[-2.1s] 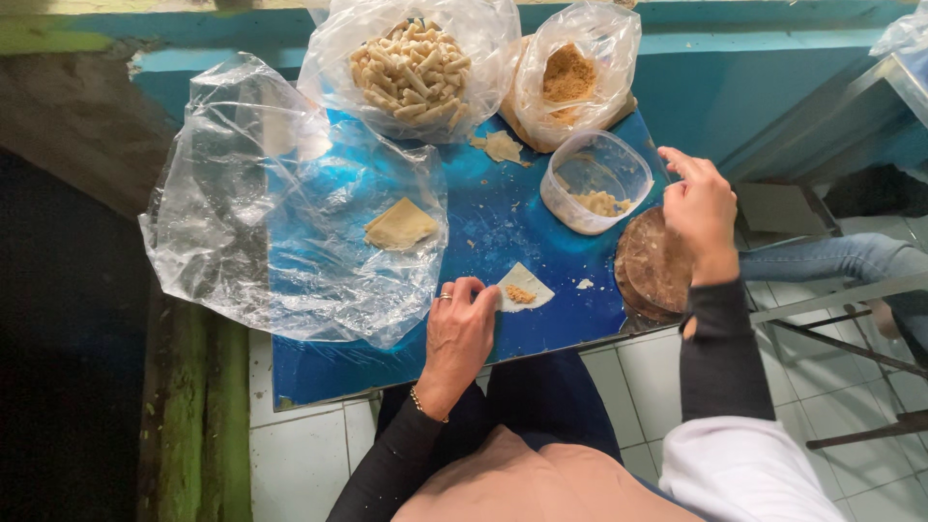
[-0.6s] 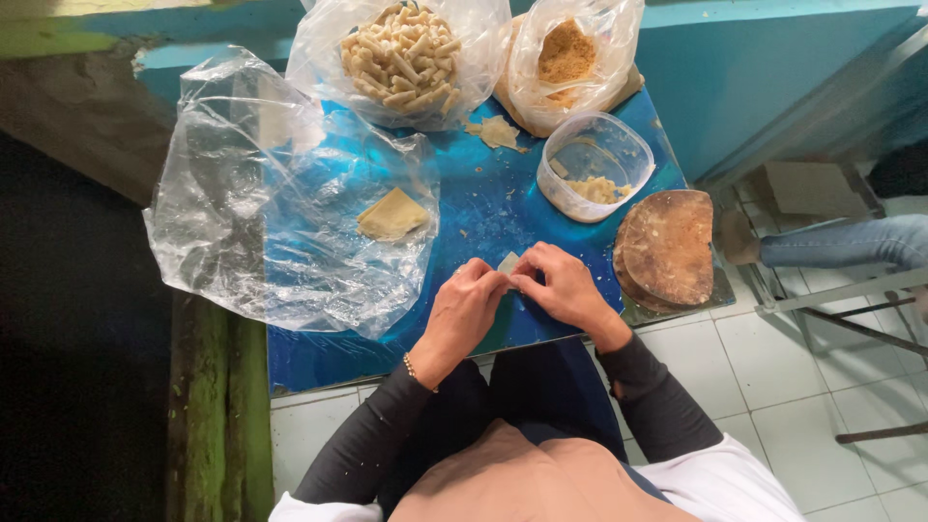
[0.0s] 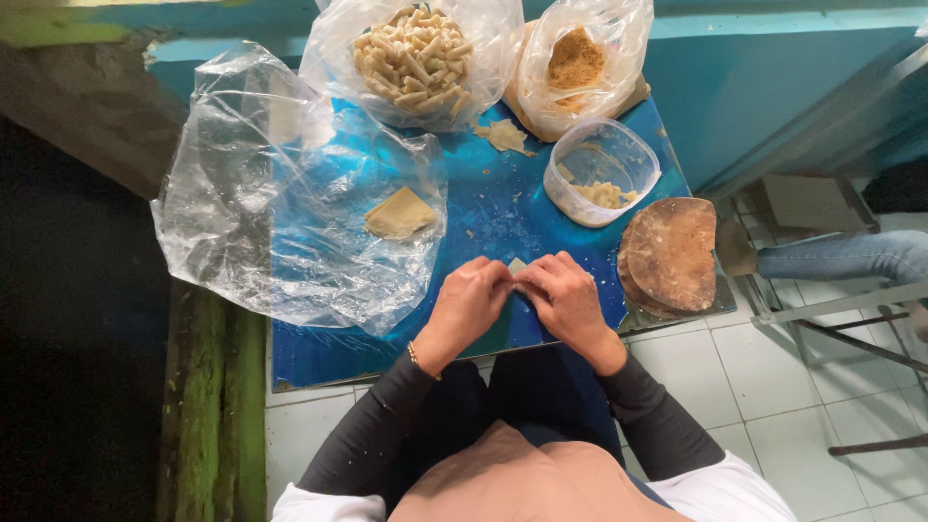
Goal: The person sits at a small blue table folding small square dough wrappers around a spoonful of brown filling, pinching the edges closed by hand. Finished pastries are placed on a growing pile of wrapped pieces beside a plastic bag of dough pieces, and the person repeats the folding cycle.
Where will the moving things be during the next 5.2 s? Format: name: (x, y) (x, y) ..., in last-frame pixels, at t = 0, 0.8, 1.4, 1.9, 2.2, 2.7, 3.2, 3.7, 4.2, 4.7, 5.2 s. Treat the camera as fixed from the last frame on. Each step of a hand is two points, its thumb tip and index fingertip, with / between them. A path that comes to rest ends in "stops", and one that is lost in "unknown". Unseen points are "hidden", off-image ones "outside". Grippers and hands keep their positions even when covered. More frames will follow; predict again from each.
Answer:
small square dough wrapper: (516, 273) (519, 276) (514, 277) (511, 268) (497, 200) hidden hidden hidden hidden hidden hidden
left hand: (510, 284)/(505, 280) (508, 280)/(504, 279) (511, 285)/(508, 275) (509, 264)/(504, 263) (504, 251)/(503, 251) (521, 267)/(508, 274) (521, 274)/(514, 272) (398, 233)/(401, 206) (395, 225)/(397, 211) (398, 209)/(398, 207) (401, 216)/(403, 212)
right hand: (519, 285)/(519, 279) (523, 295)/(521, 286) (529, 279)/(529, 273) (520, 274)/(515, 256) (520, 213)/(509, 202) (396, 166)/(394, 164) (416, 213)/(414, 213) (413, 191)/(411, 188) (422, 200)/(424, 190) (423, 212)/(418, 199) (410, 219)/(415, 207)

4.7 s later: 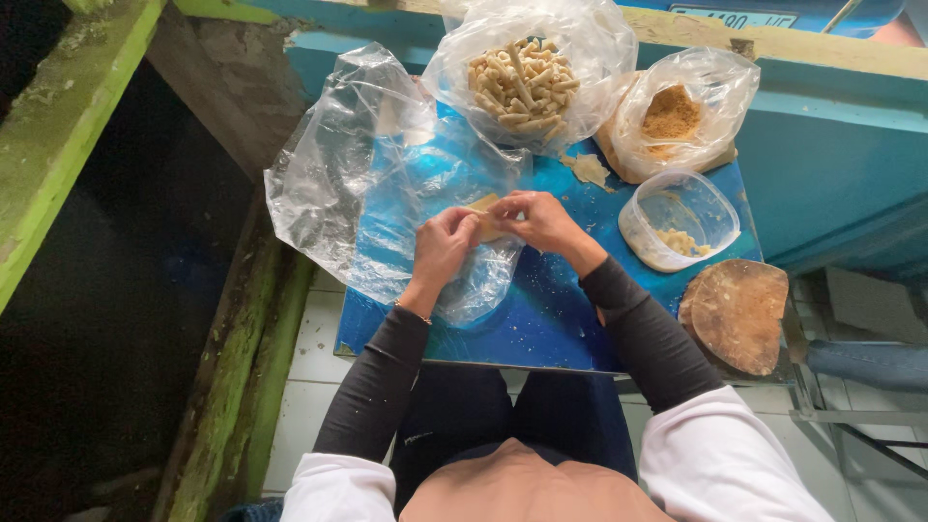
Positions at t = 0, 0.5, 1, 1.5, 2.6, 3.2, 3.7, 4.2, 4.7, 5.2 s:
small square dough wrapper: (486, 209) (481, 210) (502, 203) (573, 273) (576, 307) stops
left hand: (474, 217)/(474, 215) (473, 223)/(475, 220) (468, 223)/(471, 225) (462, 220)/(459, 219) (554, 344)/(555, 333) (551, 338)/(558, 318) stops
right hand: (496, 225)/(493, 212) (483, 228)/(489, 218) (520, 189)/(517, 190) (583, 291)/(588, 287) (661, 269)/(667, 260) (609, 303)/(575, 283) (616, 291)/(587, 273) (677, 132)/(679, 129) (664, 133)/(655, 136) (707, 148)/(704, 149)

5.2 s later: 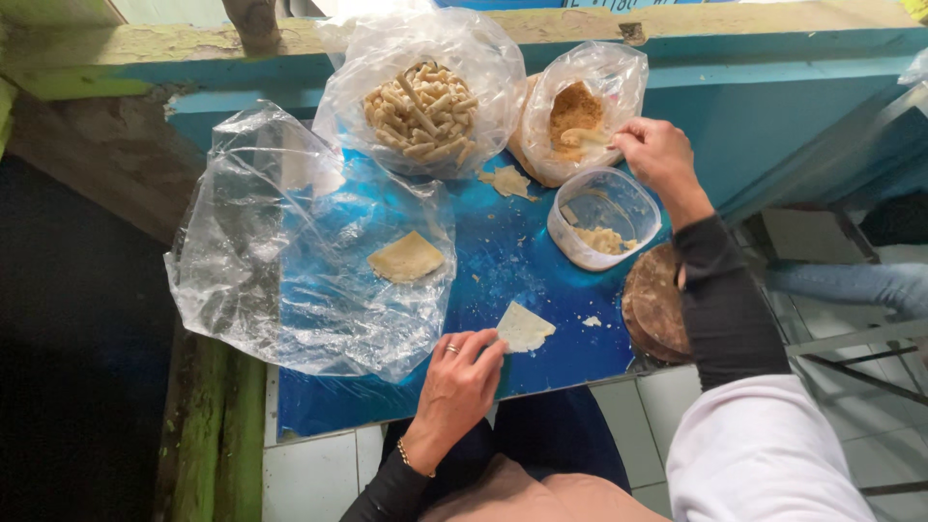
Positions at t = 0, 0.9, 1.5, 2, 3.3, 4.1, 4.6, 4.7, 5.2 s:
small square dough wrapper: (523, 329) (528, 329) (524, 330) (523, 328) (523, 328) (517, 315) stops
small pale plastic spoon: (589, 138) (536, 318) (547, 303) (569, 142) (574, 157) hidden hidden hidden hidden
left hand: (497, 363)/(502, 345) (504, 350)/(523, 327) (502, 350)/(511, 331) (493, 345)/(493, 328) (515, 336)/(512, 322) (520, 337)/(515, 334) (509, 319)/(506, 315) (513, 327)/(510, 324) (511, 317)/(508, 314)
right hand: (616, 138)/(615, 138) (561, 311)/(557, 304) (574, 299)/(571, 294) (575, 130)/(578, 120) (536, 350)/(534, 328) (525, 326)/(529, 319) (526, 328)/(527, 321) (523, 322)/(527, 314) (523, 331)/(523, 322)

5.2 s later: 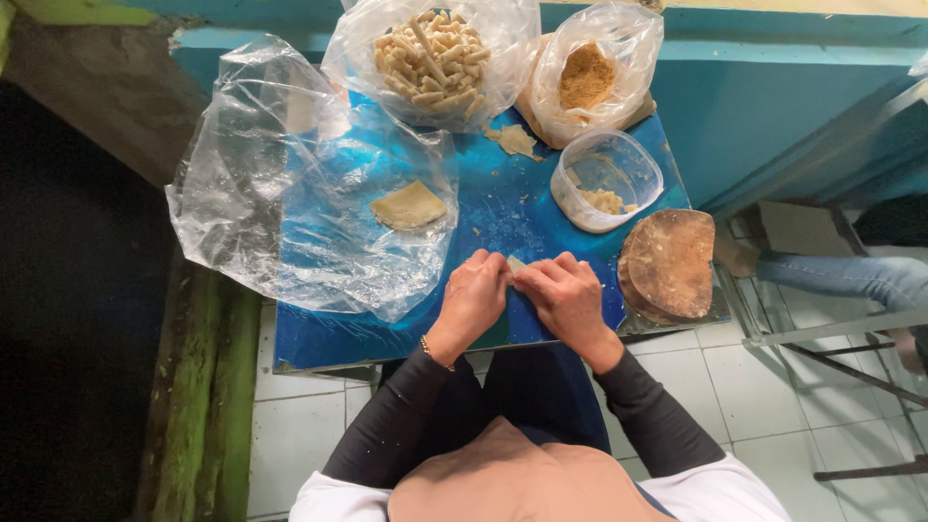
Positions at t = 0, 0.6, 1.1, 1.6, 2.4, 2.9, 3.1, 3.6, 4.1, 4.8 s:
small square dough wrapper: (515, 268) (513, 267) (513, 264) (512, 257) (451, 26) hidden hidden hidden hidden hidden
small square dough wrapper: hidden hidden hidden hidden hidden (405, 205) (400, 190) (507, 245) (515, 268) (516, 274)
left hand: (508, 274)/(505, 272) (505, 268)/(500, 269) (501, 269)/(503, 264) (504, 264)/(503, 258) (514, 255)/(508, 265) (505, 282)/(502, 280) (435, 232)/(429, 212) (448, 240)/(454, 225) (492, 286)/(497, 265) (496, 307)/(494, 302)
right hand: (519, 287)/(520, 278) (517, 285)/(518, 276) (518, 274)/(523, 265) (517, 273)/(516, 252) (445, 50)/(448, 23) (421, 201)/(417, 194) (416, 186)/(415, 183) (522, 249)/(512, 250) (539, 279)/(531, 267) (589, 225)/(589, 217)

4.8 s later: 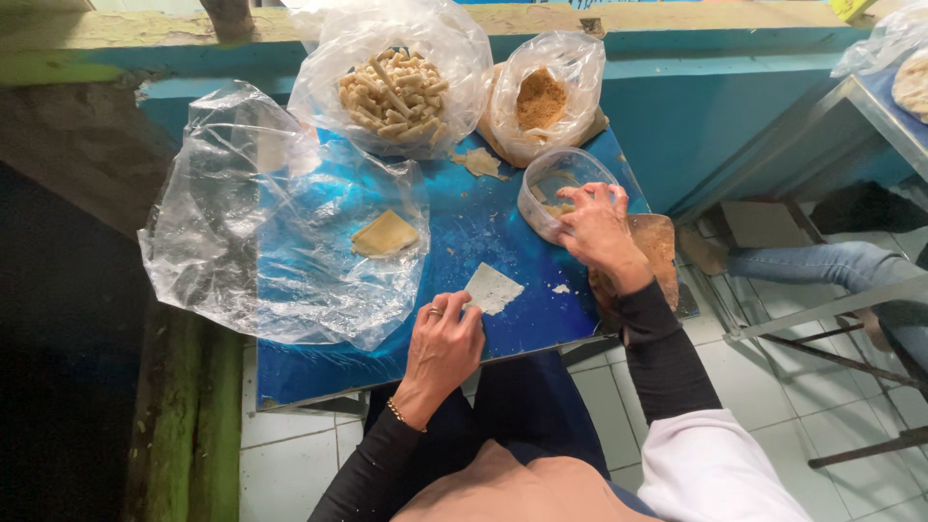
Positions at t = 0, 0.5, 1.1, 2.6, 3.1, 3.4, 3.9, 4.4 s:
small pale plastic spoon: hidden hidden hidden hidden (546, 125) (553, 121) (510, 274) (506, 280)
left hand: (477, 323)/(474, 318) (477, 324)/(477, 313) (476, 324)/(476, 312) (479, 332)/(481, 315) (478, 333)/(481, 315) (476, 324)/(479, 312) (476, 298)/(482, 279) (477, 311)/(491, 286)
right hand: (559, 237)/(558, 229) (557, 243)/(562, 215) (521, 278)/(486, 266) (543, 142)/(547, 137) (561, 109)/(558, 113) (581, 122)/(581, 129) (537, 266)/(535, 264) (530, 273)/(529, 271)

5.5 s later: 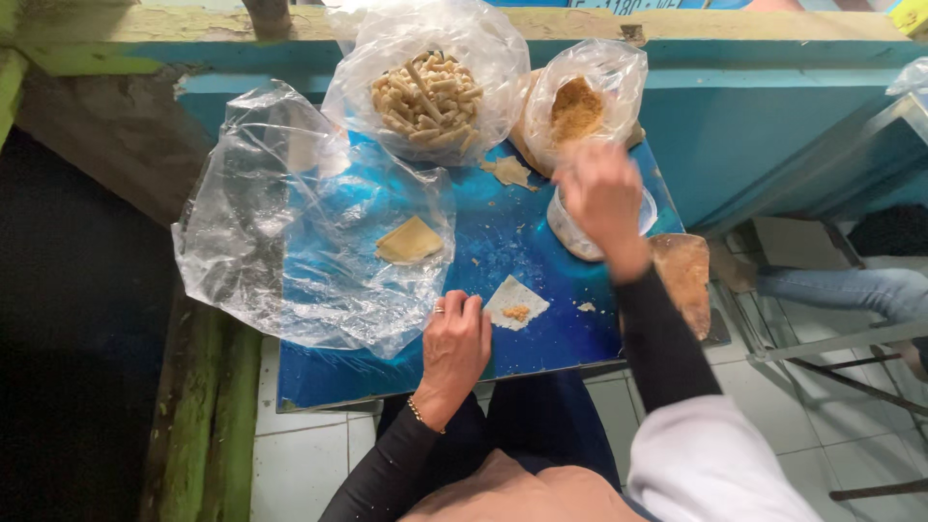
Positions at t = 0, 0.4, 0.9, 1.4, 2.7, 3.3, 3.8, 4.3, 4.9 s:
small square dough wrapper: (515, 304) (513, 304) (507, 304) (509, 305) (508, 294) (513, 294) (509, 292) stops
left hand: (484, 314)/(478, 303) (490, 311)/(483, 311) (491, 315)/(477, 310) (487, 307)/(480, 305) (499, 296)/(494, 285) (502, 304)/(502, 305) (504, 302)/(499, 299) stops
right hand: (562, 177)/(572, 163) (539, 306)/(546, 300) (528, 314)/(535, 301) (532, 316)/(528, 301) (519, 306)/(516, 298) (531, 309)/(523, 288) (518, 308)/(517, 300) (513, 299)/(518, 292) (515, 298)/(518, 290)

